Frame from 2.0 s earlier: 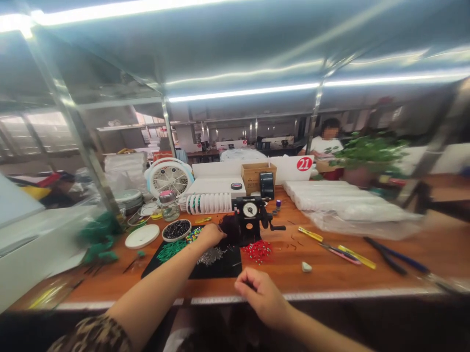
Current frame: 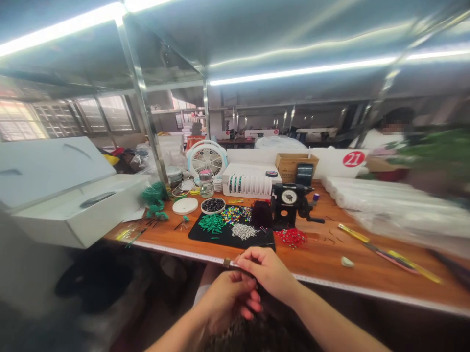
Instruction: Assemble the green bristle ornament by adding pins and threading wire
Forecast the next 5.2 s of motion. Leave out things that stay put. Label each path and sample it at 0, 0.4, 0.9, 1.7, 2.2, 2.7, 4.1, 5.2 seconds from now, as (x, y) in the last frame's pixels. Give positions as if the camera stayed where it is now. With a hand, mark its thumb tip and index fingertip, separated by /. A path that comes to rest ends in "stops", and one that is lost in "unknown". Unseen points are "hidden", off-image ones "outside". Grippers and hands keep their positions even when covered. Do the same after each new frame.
thin dark wire ornament with beads: (242, 271) (243, 270) (245, 270) (248, 276) (250, 282) (249, 284) (250, 304) (254, 285)
left hand: (259, 280)/(256, 286) (241, 266)/(243, 268) (242, 265)/(239, 283) (249, 269)/(243, 290) (250, 274)/(244, 291) (248, 275)/(244, 290) (252, 299)/(242, 327) (248, 297)/(244, 287)
right hand: (240, 259)/(241, 268) (249, 267)/(253, 278) (245, 272)/(247, 285) (250, 278)/(253, 294) (253, 285)/(259, 304) (256, 288)/(257, 302) (247, 311)/(256, 329) (255, 280)/(262, 292)

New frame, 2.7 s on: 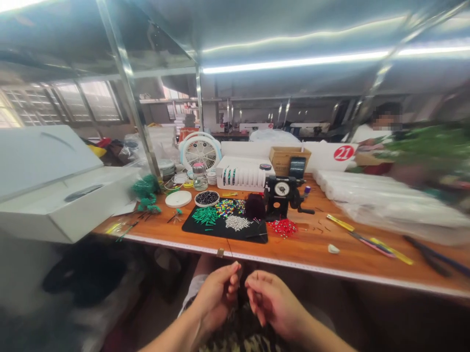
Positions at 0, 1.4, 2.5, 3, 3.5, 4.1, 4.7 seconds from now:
thin dark wire ornament with beads: (241, 273) (241, 291) (245, 274) (253, 274) (271, 281) hidden hidden
left hand: (240, 264)/(236, 279) (243, 287)/(233, 312) (240, 285)/(236, 276) unknown
right hand: (247, 276)/(248, 289) (239, 297)/(247, 313) (246, 269)/(253, 280) (251, 282)/(260, 291) (270, 286)/(277, 298) (290, 293)/(292, 303) (287, 292)/(289, 303)

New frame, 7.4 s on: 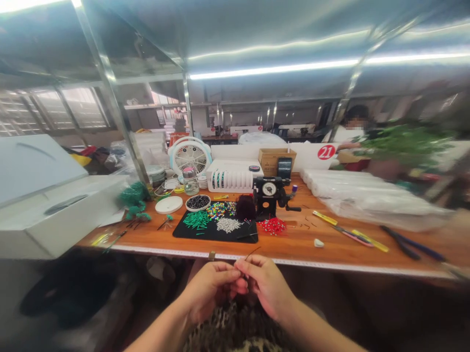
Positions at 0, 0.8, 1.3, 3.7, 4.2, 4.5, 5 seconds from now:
thin dark wire ornament with beads: (243, 266) (241, 258) (264, 246) hidden hidden hidden (257, 230)
left hand: (242, 273)/(242, 280) (242, 260)/(240, 263) (265, 245)/(265, 248) unknown
right hand: (236, 262)/(241, 273) (274, 241)/(274, 250) (262, 288)/(264, 296) unknown

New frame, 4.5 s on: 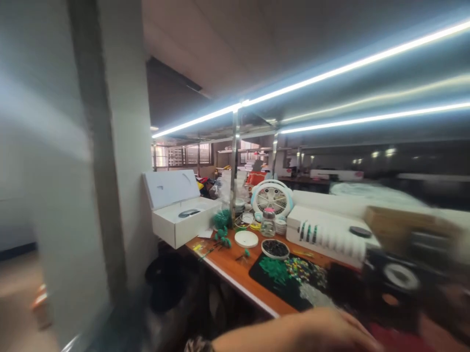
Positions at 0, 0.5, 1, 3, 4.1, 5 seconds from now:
thin dark wire ornament with beads: hidden (385, 319) (379, 312) (369, 309) (362, 294) (361, 293)

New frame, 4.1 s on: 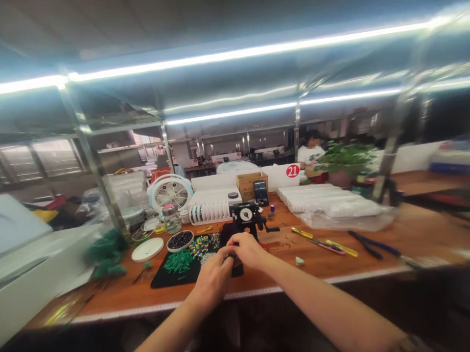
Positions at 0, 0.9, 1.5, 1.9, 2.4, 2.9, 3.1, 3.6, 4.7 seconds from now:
thin dark wire ornament with beads: (233, 254) (232, 254) (228, 253) (226, 261) (225, 250) (227, 258) (228, 260) (231, 250) (231, 255)
left hand: (231, 265)/(237, 267) (230, 262)/(233, 267) (228, 261)/(232, 266) (225, 256)/(225, 263) (225, 260)/(232, 263) (225, 257)/(225, 264) (225, 258)/(226, 264) (226, 260)/(234, 263) (235, 256)/(230, 256)
right hand: (230, 244)/(228, 251) (233, 244)/(231, 246) (231, 246)/(226, 252) (229, 262)/(232, 263) (229, 248)/(224, 252) (227, 257)/(230, 263) (229, 265)/(228, 270) (228, 247)/(227, 250) (235, 254)/(232, 260)

